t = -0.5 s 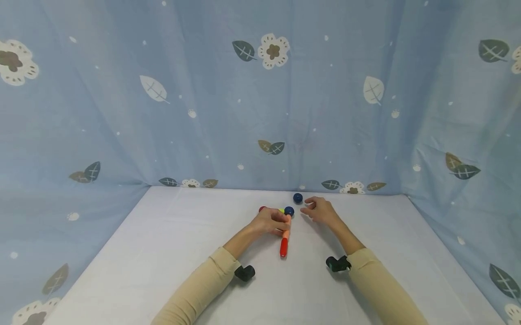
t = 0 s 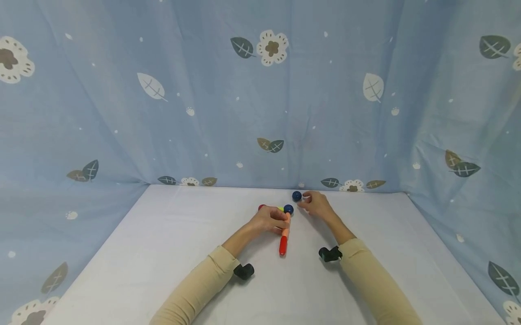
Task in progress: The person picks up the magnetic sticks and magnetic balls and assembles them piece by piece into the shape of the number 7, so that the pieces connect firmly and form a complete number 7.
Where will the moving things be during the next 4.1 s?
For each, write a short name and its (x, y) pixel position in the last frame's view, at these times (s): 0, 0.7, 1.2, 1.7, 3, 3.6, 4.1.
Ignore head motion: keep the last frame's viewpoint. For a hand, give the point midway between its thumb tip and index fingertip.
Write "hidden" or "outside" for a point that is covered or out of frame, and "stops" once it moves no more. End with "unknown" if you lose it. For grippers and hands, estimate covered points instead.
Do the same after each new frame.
blue magnetic ball: (297, 196) (297, 196) (297, 196) (298, 198) (301, 208) (302, 215) (301, 222)
right hand: (300, 202) (297, 199) (297, 199) (298, 201) (302, 211) (301, 219) (300, 227)

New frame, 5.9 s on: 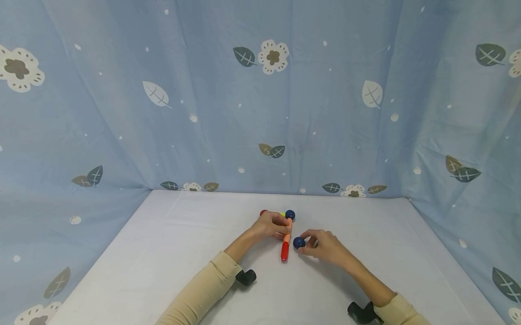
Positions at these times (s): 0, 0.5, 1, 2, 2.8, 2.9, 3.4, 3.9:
blue magnetic ball: (299, 243) (297, 246) (295, 250) (295, 257) (291, 262) (290, 262) stops
right hand: (298, 248) (296, 251) (294, 255) (293, 262) (290, 269) (289, 269) stops

